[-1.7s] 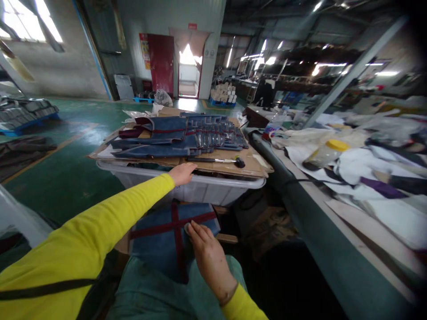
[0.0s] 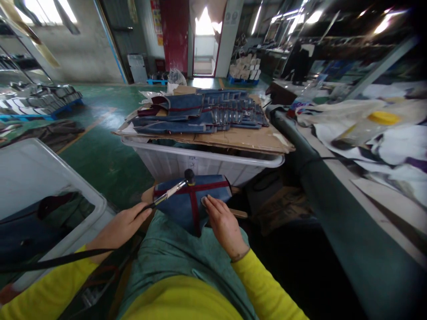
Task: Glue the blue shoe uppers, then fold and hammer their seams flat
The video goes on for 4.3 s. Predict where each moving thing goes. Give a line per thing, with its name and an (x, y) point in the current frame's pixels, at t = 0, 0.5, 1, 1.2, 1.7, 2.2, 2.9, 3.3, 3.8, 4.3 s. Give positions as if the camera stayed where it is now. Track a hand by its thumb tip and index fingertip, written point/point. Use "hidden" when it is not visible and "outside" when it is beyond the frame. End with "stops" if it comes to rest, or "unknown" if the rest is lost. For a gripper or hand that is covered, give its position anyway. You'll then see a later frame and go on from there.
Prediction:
blue shoe upper with red stripes: (192, 197) (192, 198) (194, 200) (194, 201) (191, 198) (193, 197) (192, 197) (187, 187) hidden hidden
small black-headed hammer: (167, 194) (184, 194) (211, 181) (208, 191) (139, 207) (138, 198) (212, 136) stops
small white hand tool: (204, 201) (204, 200) (204, 202) (205, 202) (203, 202) (205, 201) (233, 190) (183, 170) (155, 184) (195, 182)
left hand: (149, 212)/(152, 210) (167, 205)/(169, 204) (191, 195)/(188, 195) (188, 204)/(184, 201) (123, 227)/(128, 221) (124, 216)/(127, 207) (197, 144)/(203, 140) (161, 196)/(158, 181) unknown
right hand: (211, 212)/(203, 199) (211, 212)/(203, 199) (211, 211)/(203, 199) (211, 212)/(203, 200) (209, 211)/(201, 199) (209, 210)/(202, 198) (228, 192)/(225, 188) (179, 175)/(174, 174) (159, 189)/(144, 175) (203, 184)/(195, 176)

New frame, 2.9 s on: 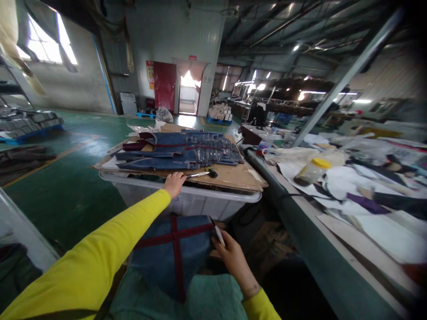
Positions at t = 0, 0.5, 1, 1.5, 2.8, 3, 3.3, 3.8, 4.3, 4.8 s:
blue shoe upper with red stripes: (176, 246) (171, 239) hidden hidden hidden hidden hidden hidden hidden hidden
blue shoe upper with red stripes: (170, 164) (170, 164) (170, 164) (170, 164) hidden hidden hidden (77, 200) (145, 226) (172, 249)
small white hand tool: (220, 236) (167, 223) (134, 242) (180, 226) hidden hidden (180, 288) (200, 183) (193, 188) (238, 216)
left hand: (183, 183)/(188, 178) (139, 251)/(138, 229) unknown
right hand: (214, 238)/(211, 232) (162, 230)/(157, 228) (138, 249)/(123, 231) (188, 228)/(180, 219) (168, 232)/(168, 225) (158, 255)/(159, 250) (186, 252)/(176, 262) (175, 191)/(176, 184) (182, 198)/(192, 199) (228, 221)/(226, 216)

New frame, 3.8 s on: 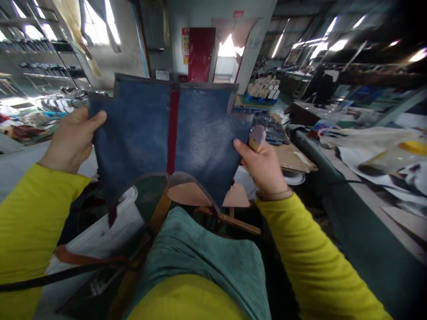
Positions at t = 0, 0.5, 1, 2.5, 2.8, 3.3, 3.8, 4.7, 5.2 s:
blue shoe upper with red stripes: (172, 135) (195, 174) (212, 200) (214, 195) (214, 194) (212, 192) (212, 194) (212, 198) (211, 198)
small white hand tool: (257, 137) (242, 147) (278, 185) hidden (251, 195) (237, 194) (229, 194) (215, 195) (215, 195)
left hand: (113, 114)/(112, 110) (157, 189)/(156, 182) (172, 200)/(174, 191) (249, 202)/(249, 195) (246, 200)/(247, 195) (231, 199)/(235, 193) (211, 200)/(217, 192) (205, 207)/(208, 194) (205, 198)/(205, 196)
right hand: (234, 141)/(230, 141) (231, 155)/(240, 158) (267, 187)/(263, 185) (257, 200)/(251, 196) (256, 201)/(252, 192) (242, 200)/(236, 191) (222, 200)/(215, 190) (219, 198)/(212, 194) (219, 198)/(213, 196)

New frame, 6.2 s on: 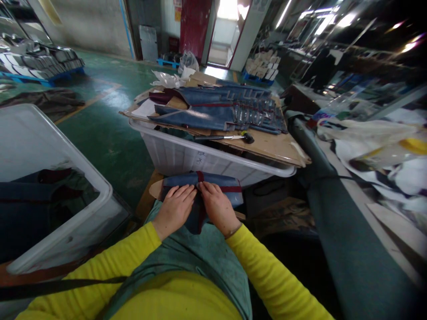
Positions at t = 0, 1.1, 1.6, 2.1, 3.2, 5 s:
small black-headed hammer: (225, 138) (225, 138) (225, 138) (229, 137) (179, 187) (182, 198)
small white hand tool: hidden hidden (213, 192) (215, 194) (217, 206) (218, 206)
left hand: (192, 202)/(199, 192) (164, 203)/(172, 185) (172, 199)/(178, 194) (216, 142)/(219, 136) (161, 212)/(162, 210) (164, 218)/(164, 219)
right hand: (205, 194)/(198, 184) (172, 200)/(165, 189) (220, 204)/(210, 191) (220, 204)/(214, 191) (224, 218)/(217, 203) (225, 218)/(217, 203)

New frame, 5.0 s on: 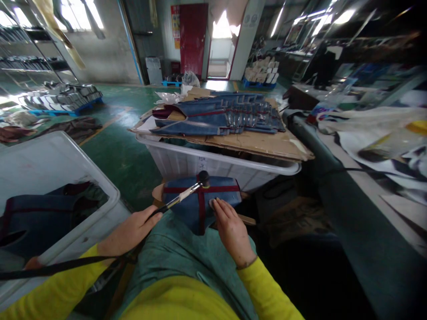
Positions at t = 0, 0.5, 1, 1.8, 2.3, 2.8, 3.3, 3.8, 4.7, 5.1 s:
blue shoe upper with red stripes: (201, 197) (200, 198) (201, 196) (204, 194) (136, 201) (64, 208) stops
blue shoe upper with red stripes: (206, 130) (206, 130) (206, 130) (206, 130) (206, 130) (206, 130) (204, 127) (181, 103) (168, 118) (180, 171)
small black-headed hammer: (179, 198) (132, 205) (210, 152) (232, 142) stops
small white hand tool: (212, 204) (212, 203) (222, 203) (245, 184) (199, 207) (198, 185) (209, 187) (208, 186) (266, 108) (222, 142)
left hand: (161, 214)/(162, 216) (115, 226)/(120, 225) (193, 164)/(192, 163) (203, 211)/(204, 186) unknown
right hand: (219, 215)/(212, 201) (218, 214)/(210, 200) (220, 210)/(223, 194) (229, 184)/(230, 185) (185, 207)/(174, 193) (206, 189)/(197, 179) (215, 189)/(210, 184) (215, 190)/(210, 184) (238, 118)/(247, 126) (212, 151)/(220, 153)

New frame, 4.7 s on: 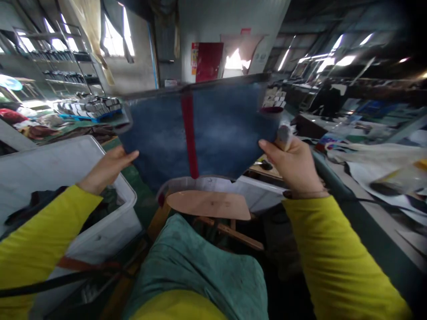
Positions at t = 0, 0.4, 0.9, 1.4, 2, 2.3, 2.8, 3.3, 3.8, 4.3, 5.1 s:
blue shoe upper with red stripes: (193, 135) (193, 182) (214, 212) (216, 210) (213, 207) (213, 206) (213, 204) (212, 202) (212, 202) (211, 205) (211, 206)
small white hand tool: (284, 137) (241, 160) (258, 196) (260, 226) (259, 228) (259, 227) (252, 205) (243, 206) (225, 204) (217, 202) (214, 202)
left hand: (143, 151)/(144, 147) (156, 198)/(157, 190) (179, 215)/(181, 208) (212, 202)/(219, 197) (233, 215)/(241, 207) (245, 214)/(247, 207) (246, 217)/(247, 207) (238, 214)/(241, 207) (219, 212)/(224, 204) (205, 213)/(210, 203) (200, 206)/(201, 203)
right hand: (258, 142)/(266, 149) (232, 167)/(238, 170) (252, 197)/(250, 196) (253, 224)/(250, 214) (253, 225)/(251, 214) (253, 227)/(250, 215) (255, 211)/(252, 200) (246, 215)/(241, 203) (232, 215)/(225, 201) (219, 211)/(215, 200) (217, 206)/(211, 205)

